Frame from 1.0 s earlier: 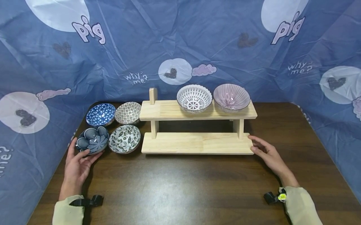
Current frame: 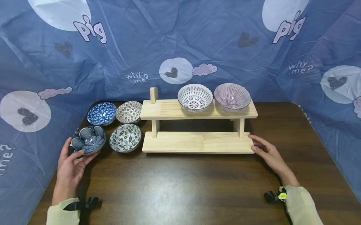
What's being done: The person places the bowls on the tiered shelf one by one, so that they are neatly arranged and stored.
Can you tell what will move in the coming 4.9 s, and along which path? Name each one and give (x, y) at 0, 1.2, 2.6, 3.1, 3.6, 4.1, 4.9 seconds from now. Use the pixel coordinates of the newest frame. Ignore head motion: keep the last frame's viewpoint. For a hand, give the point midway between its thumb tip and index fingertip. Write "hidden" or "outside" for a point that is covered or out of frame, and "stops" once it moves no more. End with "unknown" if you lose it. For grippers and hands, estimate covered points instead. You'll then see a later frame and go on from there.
dark blue petal-pattern bowl: (88, 141) (98, 131) (130, 114) (141, 110) (149, 107) (154, 103) (156, 101)
left hand: (82, 141) (89, 132) (120, 112) (130, 109) (137, 106) (143, 103) (145, 101)

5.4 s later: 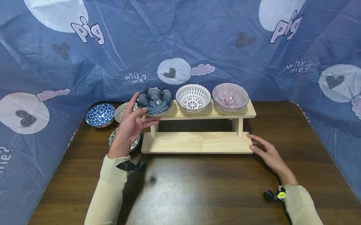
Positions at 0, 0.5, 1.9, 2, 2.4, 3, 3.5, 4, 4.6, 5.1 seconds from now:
green floral bowl: (130, 142) (130, 142) (130, 142) (130, 142) (130, 142) (130, 142) (130, 142) (122, 137) (123, 137) (118, 138)
left hand: (142, 101) (134, 103) (95, 132) (94, 134) (97, 137) (109, 139) (113, 138) (115, 136) (116, 138) (112, 138)

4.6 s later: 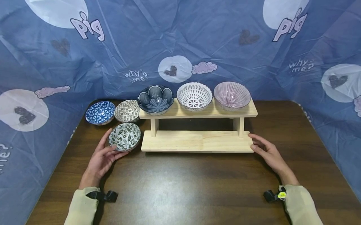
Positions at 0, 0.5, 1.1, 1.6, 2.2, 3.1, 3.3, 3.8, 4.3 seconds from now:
green floral bowl: (124, 137) (120, 137) (118, 138) (125, 139) (139, 139) (166, 137) (174, 137) (192, 138) (206, 139)
left hand: (116, 136) (111, 136) (108, 136) (113, 136) (127, 136) (152, 133) (160, 133) (176, 133) (190, 133)

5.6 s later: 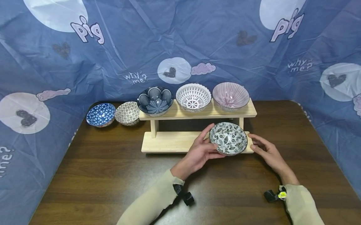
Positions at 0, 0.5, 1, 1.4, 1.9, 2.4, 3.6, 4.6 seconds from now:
left hand: (212, 133) (215, 133) (216, 132) (215, 131) (209, 133) (198, 136) (139, 132) (100, 128)

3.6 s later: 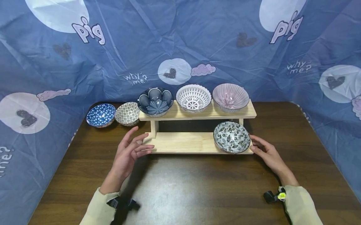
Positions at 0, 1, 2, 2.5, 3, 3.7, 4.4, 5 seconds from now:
blue triangle-pattern bowl: (101, 116) (101, 116) (101, 116) (100, 115) (101, 115) (98, 117) (92, 122) (91, 127)
left hand: (139, 133) (100, 129) (94, 122) (94, 119) (96, 119) (94, 121) (87, 126) (84, 131)

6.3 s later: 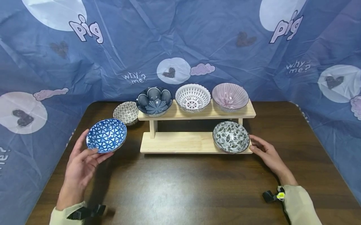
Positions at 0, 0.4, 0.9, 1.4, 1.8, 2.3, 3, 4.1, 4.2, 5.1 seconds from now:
blue triangle-pattern bowl: (107, 136) (120, 139) (136, 140) (150, 141) (161, 142) (174, 142) (187, 141) (192, 138) stops
left hand: (96, 137) (108, 139) (124, 139) (138, 139) (148, 139) (160, 139) (172, 139) (177, 136) (177, 136) (157, 136)

